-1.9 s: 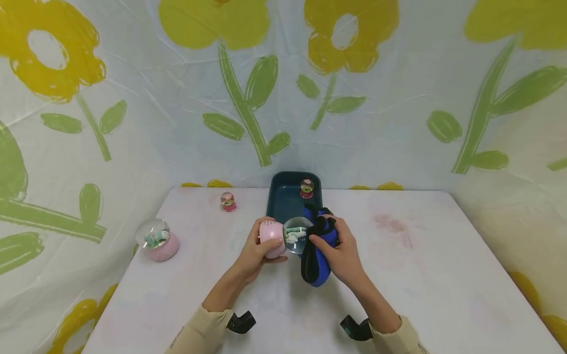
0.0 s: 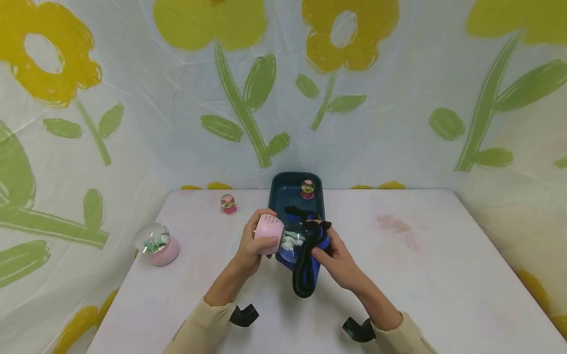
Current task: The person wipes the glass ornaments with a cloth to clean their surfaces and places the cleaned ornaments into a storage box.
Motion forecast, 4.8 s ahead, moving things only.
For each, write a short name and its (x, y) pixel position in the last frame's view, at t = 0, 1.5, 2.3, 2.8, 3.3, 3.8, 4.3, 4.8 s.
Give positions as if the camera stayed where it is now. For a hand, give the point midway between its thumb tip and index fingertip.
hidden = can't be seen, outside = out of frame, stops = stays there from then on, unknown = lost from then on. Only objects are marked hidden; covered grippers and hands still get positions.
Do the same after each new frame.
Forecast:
large snow globe with pink base: (281, 239) (279, 244) (279, 238) (273, 246) (281, 237) (285, 228) (281, 242) (285, 245)
blue and black cloth: (307, 254) (306, 255) (302, 246) (301, 259) (307, 247) (309, 241) (308, 260) (312, 254)
left hand: (284, 227) (284, 231) (284, 234) (281, 237) (283, 226) (293, 227) (299, 244) (288, 230)
right hand: (318, 237) (318, 244) (307, 243) (306, 252) (321, 232) (323, 230) (312, 251) (323, 240)

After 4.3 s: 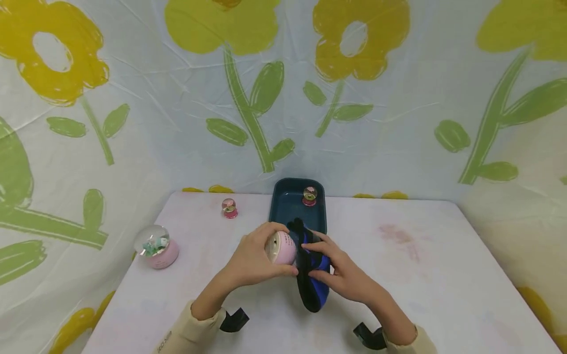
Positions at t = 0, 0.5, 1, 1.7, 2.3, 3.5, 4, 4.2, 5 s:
large snow globe with pink base: (285, 249) (289, 251) (293, 246) (283, 257) (284, 248) (275, 252) (274, 245) (274, 250) (283, 238)
blue and black cloth: (312, 267) (316, 262) (318, 257) (313, 275) (311, 263) (304, 268) (302, 253) (302, 261) (306, 258)
left hand: (303, 251) (292, 236) (295, 236) (297, 245) (287, 232) (277, 237) (283, 240) (287, 247) (284, 230)
right hand: (316, 259) (328, 248) (330, 248) (315, 273) (321, 255) (314, 256) (301, 256) (303, 263) (320, 244)

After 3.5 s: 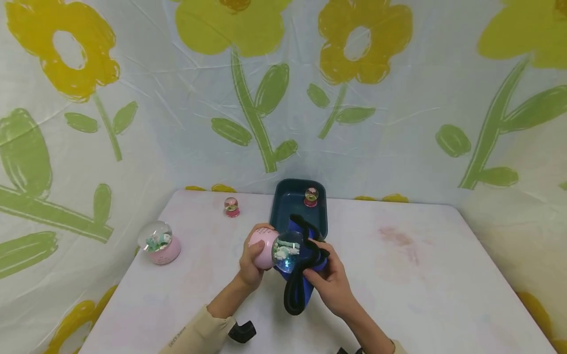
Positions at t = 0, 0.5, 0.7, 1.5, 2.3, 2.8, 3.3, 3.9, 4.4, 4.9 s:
large snow globe with pink base: (276, 250) (275, 243) (276, 248) (285, 236) (280, 249) (283, 241) (287, 245) (285, 256) (281, 247) (286, 244)
blue and black cloth: (305, 265) (303, 251) (303, 259) (306, 256) (303, 267) (305, 261) (309, 261) (307, 275) (303, 266) (307, 273)
left hand: (279, 236) (285, 238) (288, 244) (286, 228) (287, 232) (285, 227) (302, 238) (290, 237) (281, 233) (284, 234)
right hand: (315, 254) (302, 254) (304, 261) (321, 243) (311, 256) (321, 252) (314, 264) (322, 256) (314, 257) (321, 261)

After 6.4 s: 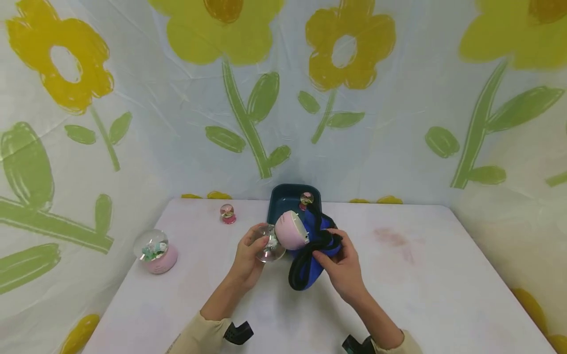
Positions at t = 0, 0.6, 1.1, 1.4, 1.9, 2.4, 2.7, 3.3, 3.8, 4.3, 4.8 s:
large snow globe with pink base: (281, 237) (278, 238) (280, 241) (282, 251) (285, 249) (280, 240) (275, 234) (278, 237) (282, 246) (284, 247) (281, 240)
blue and black cloth: (315, 250) (312, 248) (310, 247) (314, 262) (317, 266) (306, 262) (296, 254) (305, 243) (309, 261) (311, 256) (310, 246)
left hand: (278, 231) (281, 231) (294, 239) (297, 247) (290, 236) (280, 228) (278, 227) (289, 232) (296, 244) (288, 235) (290, 231)

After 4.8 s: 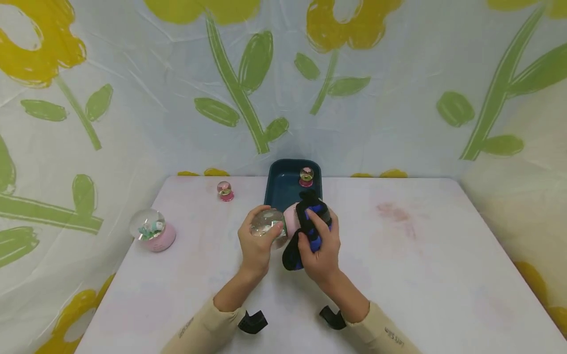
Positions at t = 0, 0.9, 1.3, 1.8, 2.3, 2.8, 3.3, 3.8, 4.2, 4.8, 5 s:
blue and black cloth: (307, 231) (307, 243) (308, 241) (299, 235) (301, 235) (302, 240) (294, 224) (298, 232) (305, 236) (295, 224) (294, 224)
right hand: (313, 221) (309, 222) (321, 217) (307, 224) (304, 213) (319, 211) (296, 217) (298, 211) (312, 203) (310, 208) (299, 212)

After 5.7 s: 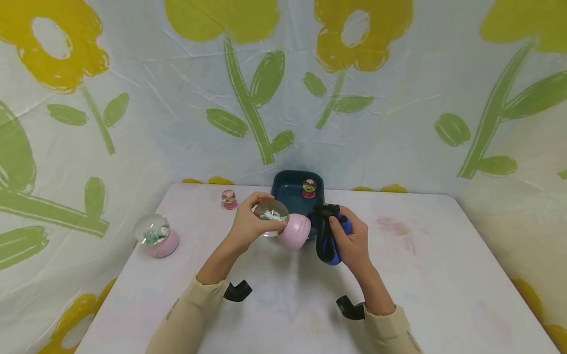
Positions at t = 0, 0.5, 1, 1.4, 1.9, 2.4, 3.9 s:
large snow globe with pink base: (283, 224) (275, 208) (283, 193) (289, 185) (295, 181) (290, 181) (290, 185)
blue and black cloth: (331, 234) (346, 240) (342, 239) (345, 240) (352, 242) (349, 243) (328, 248)
left hand: (288, 211) (277, 195) (289, 180) (303, 174) (309, 171) (305, 172) (303, 177)
right hand: (341, 215) (356, 221) (355, 220) (370, 219) (375, 219) (373, 219) (342, 230)

